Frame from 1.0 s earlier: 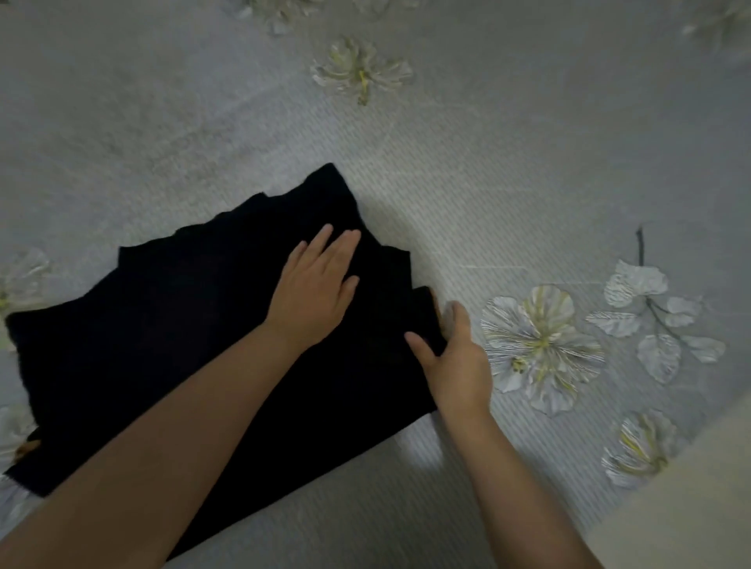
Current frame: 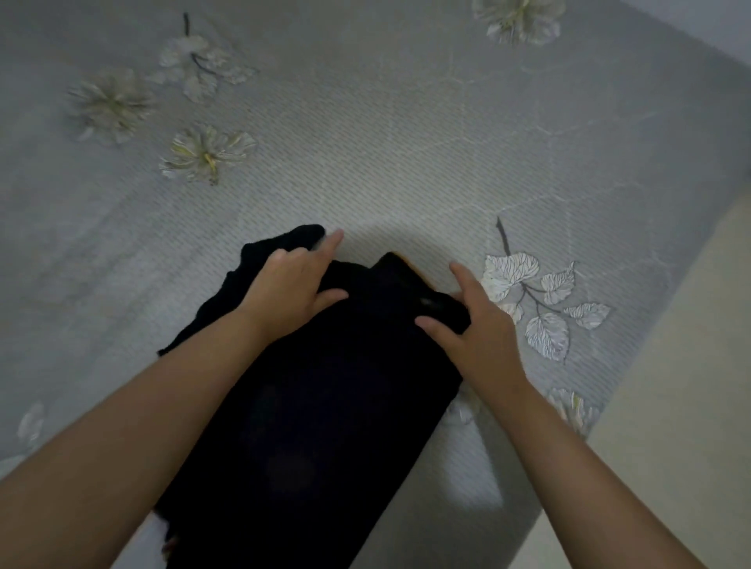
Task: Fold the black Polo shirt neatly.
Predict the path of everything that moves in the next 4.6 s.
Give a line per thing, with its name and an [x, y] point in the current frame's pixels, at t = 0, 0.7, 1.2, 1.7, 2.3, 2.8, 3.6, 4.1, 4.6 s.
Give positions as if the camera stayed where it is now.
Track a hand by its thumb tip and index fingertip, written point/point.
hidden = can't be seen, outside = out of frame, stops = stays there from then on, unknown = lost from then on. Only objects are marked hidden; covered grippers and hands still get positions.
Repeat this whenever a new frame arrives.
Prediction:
black polo shirt with orange trim: [315, 393] [215, 499] [237, 477] [283, 507] outside hidden hidden hidden outside
left hand: [349, 279]/[338, 212] [122, 545]/[95, 487] [209, 401]/[131, 352] [255, 436]/[180, 391] outside unknown
right hand: [412, 313]/[447, 253] outside [286, 492]/[374, 453] [341, 487]/[408, 424] outside unknown

